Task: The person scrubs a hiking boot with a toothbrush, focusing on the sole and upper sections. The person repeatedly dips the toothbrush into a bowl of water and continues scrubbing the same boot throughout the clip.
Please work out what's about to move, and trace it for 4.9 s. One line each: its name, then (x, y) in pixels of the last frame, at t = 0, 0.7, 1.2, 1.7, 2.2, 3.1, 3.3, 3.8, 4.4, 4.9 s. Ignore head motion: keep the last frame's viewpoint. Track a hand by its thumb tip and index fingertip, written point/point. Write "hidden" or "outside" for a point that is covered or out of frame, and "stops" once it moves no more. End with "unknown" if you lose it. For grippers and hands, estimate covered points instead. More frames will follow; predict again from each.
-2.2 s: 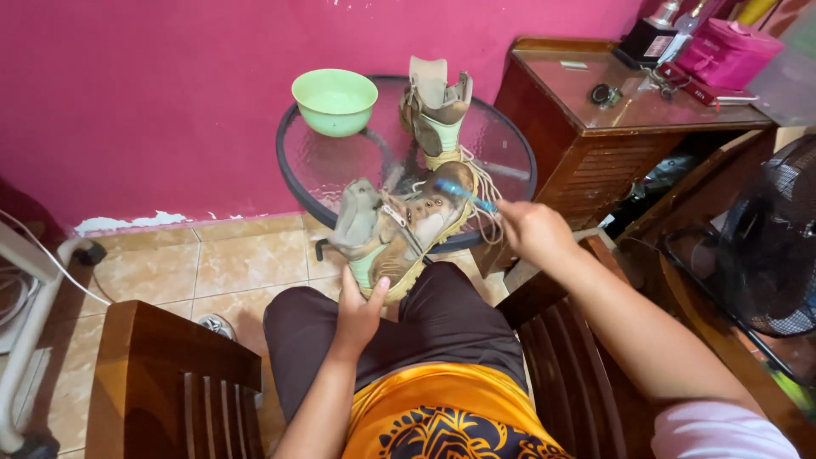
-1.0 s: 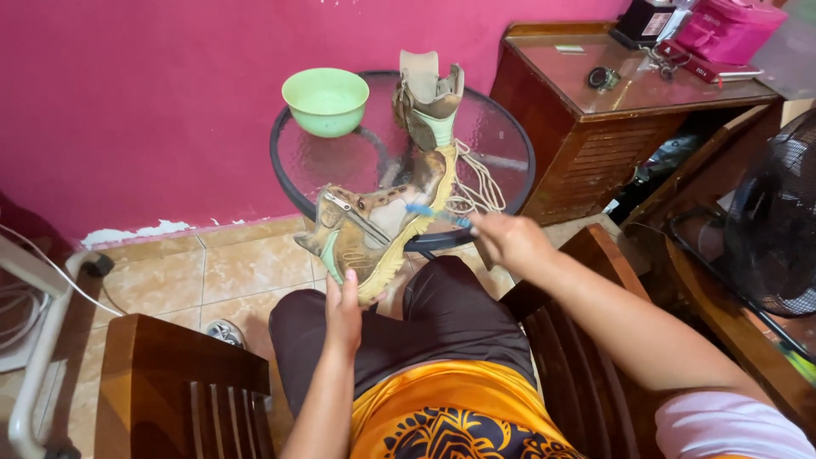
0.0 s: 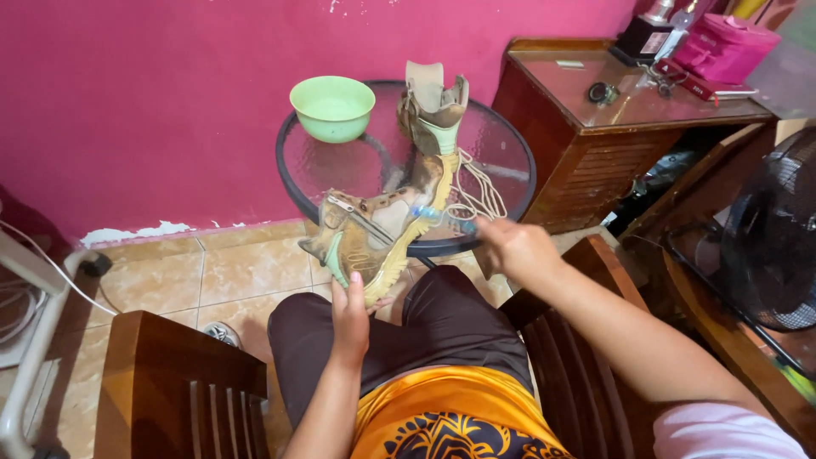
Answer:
tan hiking boot with side zipper: (380, 231) (379, 230) (380, 222) (374, 220) (373, 218) (383, 227) (386, 226) (384, 221) (377, 201) (386, 209)
blue toothbrush: (450, 221) (450, 227) (466, 188) (468, 183) (476, 202) (449, 213) (465, 205) (455, 214) (486, 189) (460, 215)
left hand: (355, 268)/(340, 259) (353, 265)/(337, 258) (348, 259)/(334, 248) (340, 248)/(329, 236) (341, 251)/(326, 232) (351, 264)/(335, 237) (359, 262)/(341, 235) (351, 254)/(338, 224) (347, 225)/(343, 200) (344, 228)/(336, 200)
right hand: (487, 248)/(480, 229) (491, 249)/(479, 230) (513, 187)/(504, 183) (501, 180)/(494, 171) (504, 197)/(500, 192) (476, 209)/(475, 202) (492, 206)/(488, 197) (481, 210)/(479, 202) (514, 187)/(511, 183) (482, 208)/(479, 202)

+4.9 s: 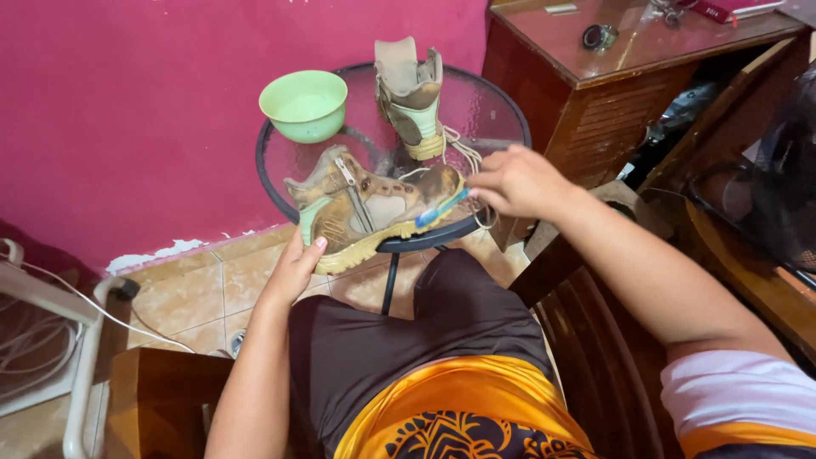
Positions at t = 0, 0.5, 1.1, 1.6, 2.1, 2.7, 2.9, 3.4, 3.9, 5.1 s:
tan hiking boot with side zipper: (370, 210) (372, 208) (367, 209) (371, 213) (370, 213) (370, 218) (374, 221) (374, 220) (346, 189) (357, 162)
blue toothbrush: (447, 205) (463, 189) (470, 182) (461, 188) (475, 174) (432, 203) (445, 188) (463, 149) (423, 133) (325, 98)
left hand: (328, 238)/(318, 209) (330, 236)/(322, 206) (337, 242)/(329, 214) (338, 251)/(324, 222) (337, 251)/(323, 223) (340, 262)/(325, 234) (349, 266)/(330, 242) (352, 267)/(330, 253) (328, 240)/(306, 224) (385, 188)/(367, 201)
right hand: (470, 195)/(467, 188) (489, 181)/(483, 172) (497, 180)/(495, 174) (488, 185)/(486, 176) (500, 175)/(497, 167) (463, 207)/(457, 198) (472, 198)/(469, 192) (484, 173)/(473, 175) (437, 167)/(427, 158) (341, 77)/(340, 86)

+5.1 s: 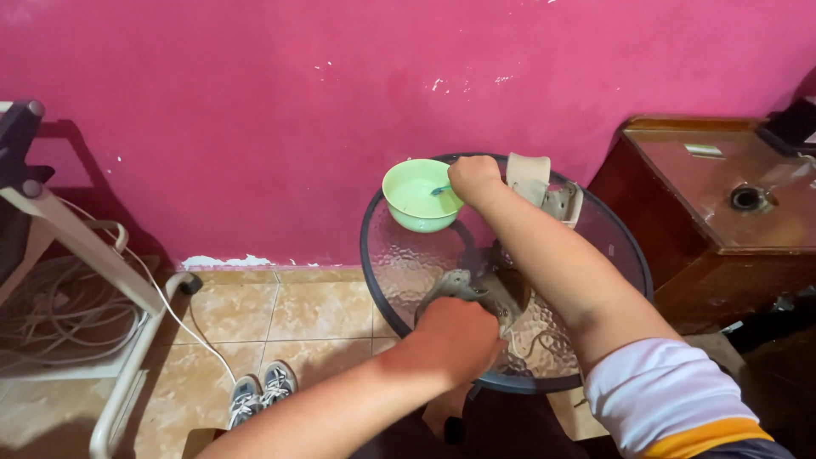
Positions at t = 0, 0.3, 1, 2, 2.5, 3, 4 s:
tan hiking boot with side zipper: (478, 300) (474, 300) (467, 337) (496, 378) (484, 376) (486, 368) (489, 383)
blue toothbrush: (442, 190) (452, 193) (525, 244) (493, 349) (487, 349) (509, 371) (498, 364)
left hand: (505, 344)/(477, 343) (508, 331)/(477, 339) (472, 318)/(473, 316) (466, 373)/(467, 346) (445, 379)/(447, 343) (456, 370)/(448, 338) (453, 400)/(449, 364)
right hand: (465, 177)/(460, 182) (466, 174)/(468, 180) (542, 284)/(531, 294) (541, 379)/(520, 361) (538, 386)/(518, 369) (556, 400)/(536, 384) (558, 393)/(523, 364)

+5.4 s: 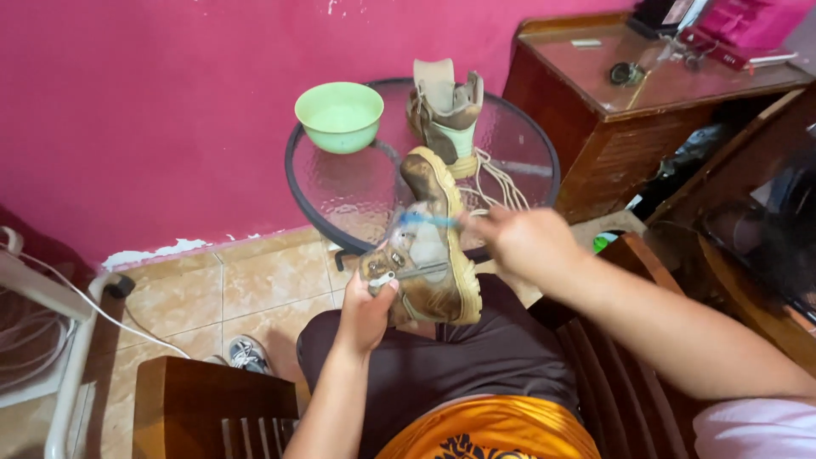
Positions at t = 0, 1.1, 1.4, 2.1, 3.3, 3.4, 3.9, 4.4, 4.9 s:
blue toothbrush: (437, 221) (403, 262) (414, 228) (423, 266) (426, 271) (424, 284) (429, 284) (431, 258) (437, 225)
left hand: (402, 279)/(394, 253) (404, 273)/(396, 251) (407, 275)/(399, 247) (411, 286)/(389, 238) (412, 294)/(380, 228) (411, 294)/(382, 230) (408, 296)/(380, 234) (418, 287)/(406, 254) (423, 284)/(409, 254)
right hand: (496, 238)/(470, 225) (467, 275)/(433, 257) (472, 245)/(441, 225) (481, 276)/(453, 264) (483, 275)/(451, 267) (481, 280)/(452, 274) (483, 286)/(460, 278) (486, 262)/(457, 254) (490, 246)/(464, 226)

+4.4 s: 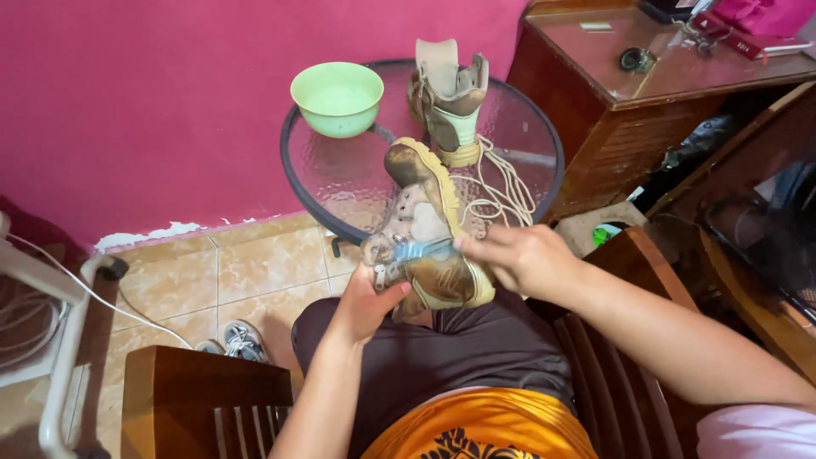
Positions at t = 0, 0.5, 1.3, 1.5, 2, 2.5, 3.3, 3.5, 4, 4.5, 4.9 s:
tan hiking boot with side zipper: (426, 236) (430, 234) (434, 234) (436, 232) (442, 246) (446, 252) (414, 229) (396, 218) (380, 185) (372, 187) (370, 191)
blue toothbrush: (430, 249) (437, 215) (413, 262) (410, 256) (454, 219) (466, 227) (453, 213) (451, 202) (435, 178) (397, 192) (418, 170)
left hand: (416, 278)/(404, 245) (421, 275)/(407, 244) (425, 276)/(417, 241) (428, 279)/(420, 244) (415, 285)/(414, 251) (413, 273)/(417, 238) (370, 250)/(378, 199) (364, 228)/(377, 180) (343, 203)/(357, 164) (342, 217)/(347, 185) (347, 228)/(348, 199)
right hand: (487, 254)/(457, 246) (491, 238)/(464, 216) (476, 269)/(442, 255) (474, 269)/(441, 250) (506, 231)/(481, 220) (517, 249)/(495, 232) (490, 238)/(474, 219) (485, 228)/(470, 211) (455, 209)/(444, 185) (440, 229)/(419, 208) (458, 206)/(438, 187)

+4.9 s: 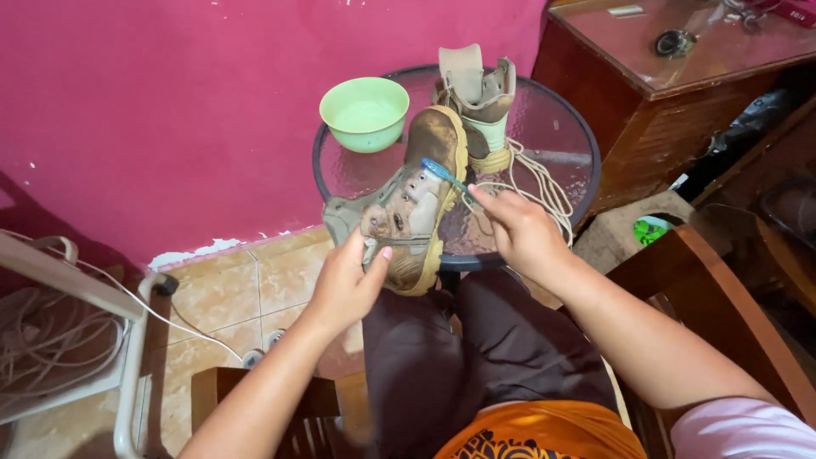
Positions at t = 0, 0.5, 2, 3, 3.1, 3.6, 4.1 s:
tan hiking boot with side zipper: (409, 210) (392, 209) (416, 216) (408, 213) (411, 211) (409, 213) (401, 214)
blue toothbrush: (454, 182) (437, 202) (445, 195) (426, 219) (418, 233) (411, 240) (440, 202)
left hand: (389, 249)/(388, 219) (365, 248)/(367, 233) (388, 252)/(386, 237) (376, 237)/(374, 230) (371, 237)/(371, 226) (374, 233)/(370, 234) (368, 238)/(370, 235)
right hand: (497, 216)/(475, 199) (473, 241)/(453, 219) (483, 238)/(456, 214) (469, 257)/(444, 236) (467, 264)/(440, 242) (454, 269)/(430, 253) (478, 238)/(455, 215)

